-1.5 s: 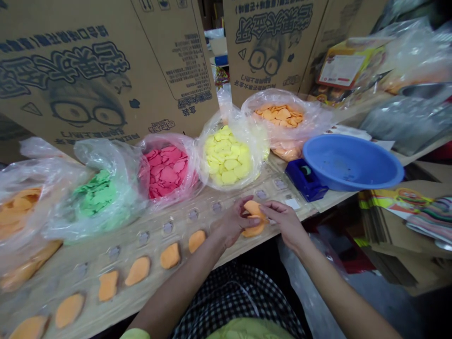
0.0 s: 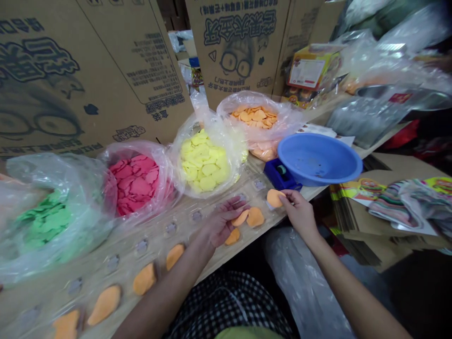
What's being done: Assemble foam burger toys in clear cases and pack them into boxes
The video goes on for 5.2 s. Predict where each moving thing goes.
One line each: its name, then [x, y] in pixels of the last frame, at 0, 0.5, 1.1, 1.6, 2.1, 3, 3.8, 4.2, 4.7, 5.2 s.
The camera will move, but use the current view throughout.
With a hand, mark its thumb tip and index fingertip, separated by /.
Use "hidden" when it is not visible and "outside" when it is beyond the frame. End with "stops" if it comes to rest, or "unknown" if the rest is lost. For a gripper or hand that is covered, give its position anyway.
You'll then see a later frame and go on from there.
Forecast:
handful of yellow foam slices: hidden hidden hidden hidden hidden hidden hidden [204, 159] [203, 171] [201, 176]
yellow foam slice: hidden hidden hidden hidden hidden hidden hidden [213, 155] [275, 190] [269, 203]
left hand: [241, 211]/[240, 198] [239, 212]/[237, 199] [260, 120]/[256, 109] [255, 235]/[261, 223] [210, 168]/[210, 161] [200, 185]/[202, 163] unknown
right hand: [282, 196]/[281, 194] [279, 201]/[275, 196] [288, 206]/[283, 199] [265, 227]/[262, 216] [263, 229]/[260, 220] [264, 224]/[260, 219] [244, 191]/[239, 185] [212, 151]/[216, 156] [274, 187]/[273, 188] [275, 210]/[271, 206]

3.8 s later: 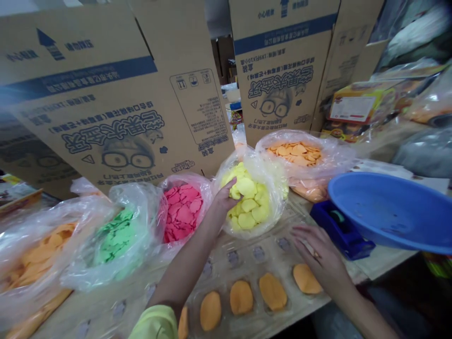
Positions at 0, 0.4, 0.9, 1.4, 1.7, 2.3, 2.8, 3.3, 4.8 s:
handful of yellow foam slices: hidden [248, 196] [246, 208] [245, 214] [246, 215] [249, 220] [254, 237] [273, 259] [259, 285]
yellow foam slice: hidden [258, 193] [336, 244] [325, 258] [329, 258] [328, 263] [324, 262] [335, 265] [335, 265]
right hand: [296, 241]/[290, 232] [259, 191]/[262, 195] [336, 242]/[333, 243] [338, 274]/[330, 266] [334, 248]/[334, 249] [331, 252]/[332, 251] [332, 257]/[327, 254] [285, 276]/[279, 257] [271, 265]/[271, 266]

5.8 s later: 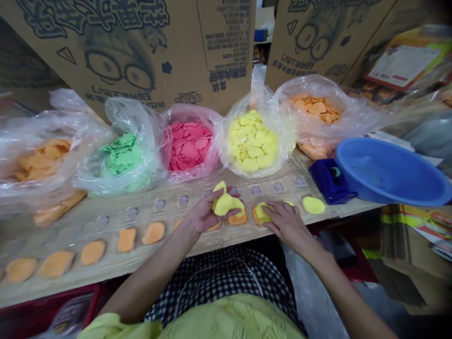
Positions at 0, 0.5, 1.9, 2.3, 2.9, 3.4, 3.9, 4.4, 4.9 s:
handful of yellow foam slices: [226, 202] [224, 201] [198, 205] [201, 209] [185, 214] [160, 212] [160, 215] stops
yellow foam slice: [263, 213] [259, 216] [272, 215] stops
yellow foam slice: hidden hidden [231, 214] [227, 218] hidden hidden [214, 219] stops
yellow foam slice: hidden hidden hidden hidden [174, 217] [176, 232] [181, 230] [178, 234] [185, 226]
left hand: [224, 191]/[232, 188] [222, 190]/[230, 188] [198, 195]/[206, 192] [199, 197]/[209, 193] [183, 203]/[195, 199] [155, 204]/[168, 198] [155, 206]/[168, 200] [153, 206]/[166, 200] [153, 207]/[170, 201]
right hand: [266, 223]/[263, 210] [262, 231]/[259, 216] [238, 224]/[234, 223] [234, 218]/[230, 215] [203, 207]/[205, 205] [202, 217]/[199, 212] [203, 218]/[195, 218] [200, 221]/[196, 217] [206, 214]/[198, 214]

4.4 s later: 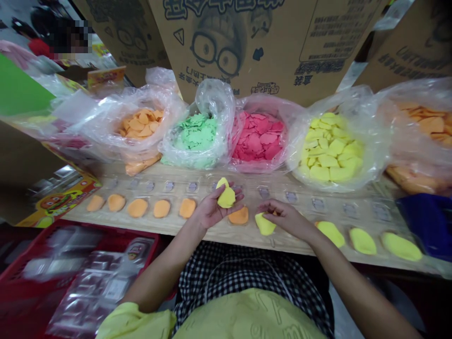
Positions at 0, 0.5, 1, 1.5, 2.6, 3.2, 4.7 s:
handful of yellow foam slices: [226, 195] [228, 198] [234, 214] [225, 210] hidden [213, 205] [208, 213]
yellow foam slice: [265, 223] [266, 217] [262, 214] stops
yellow foam slice: hidden hidden [241, 196] [239, 195] [240, 213] [237, 219] [237, 219]
left hand: [225, 187]/[233, 184] [226, 187]/[237, 186] [238, 202]/[249, 204] [234, 198]/[240, 198] [235, 212]/[234, 207] [216, 201]/[220, 191] [202, 225]/[206, 218]
right hand: [265, 215]/[259, 209] [268, 210]/[259, 206] [241, 197]/[240, 195] [242, 194]/[239, 186] [245, 209]/[244, 208] [235, 203]/[232, 200] [215, 206]/[217, 208]

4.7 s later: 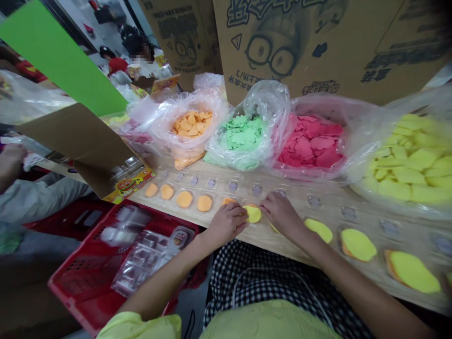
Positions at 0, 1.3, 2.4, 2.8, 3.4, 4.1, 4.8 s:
handful of yellow foam slices: hidden hidden hidden hidden [410, 183] outside [350, 136]
yellow foam slice: hidden hidden hidden hidden hidden outside [247, 184]
left hand: [248, 225]/[250, 219] [251, 232]/[254, 222] [435, 185]/[423, 157] [408, 199]/[422, 168] [406, 194]/[415, 179] outside/[445, 123] [347, 126]/[364, 117]
right hand: [260, 209]/[261, 210] [260, 205]/[258, 206] outside outside [446, 193]/[449, 193] outside unknown

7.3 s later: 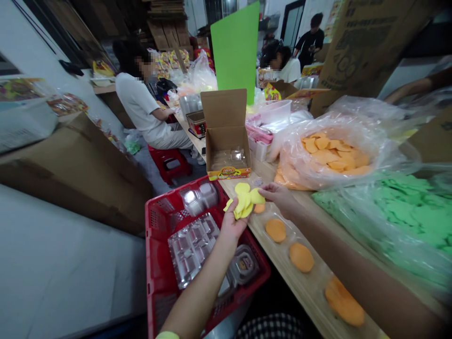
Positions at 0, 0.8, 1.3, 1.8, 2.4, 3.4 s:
handful of yellow foam slices: [242, 201] [237, 214] [236, 215] [236, 216] [251, 214] [253, 230]
yellow foam slice: [257, 196] [255, 202] [257, 204] [257, 204] hidden [261, 204]
left hand: [237, 199]/[241, 194] [233, 208]/[235, 204] [232, 208]/[235, 205] [232, 209]/[235, 206] [248, 207]/[249, 201] [253, 221]/[253, 216]
right hand: [259, 190]/[261, 192] [259, 209]/[258, 208] [262, 198]/[262, 198] [263, 199]/[262, 199] [263, 201]/[265, 210] [277, 235]/[277, 235]

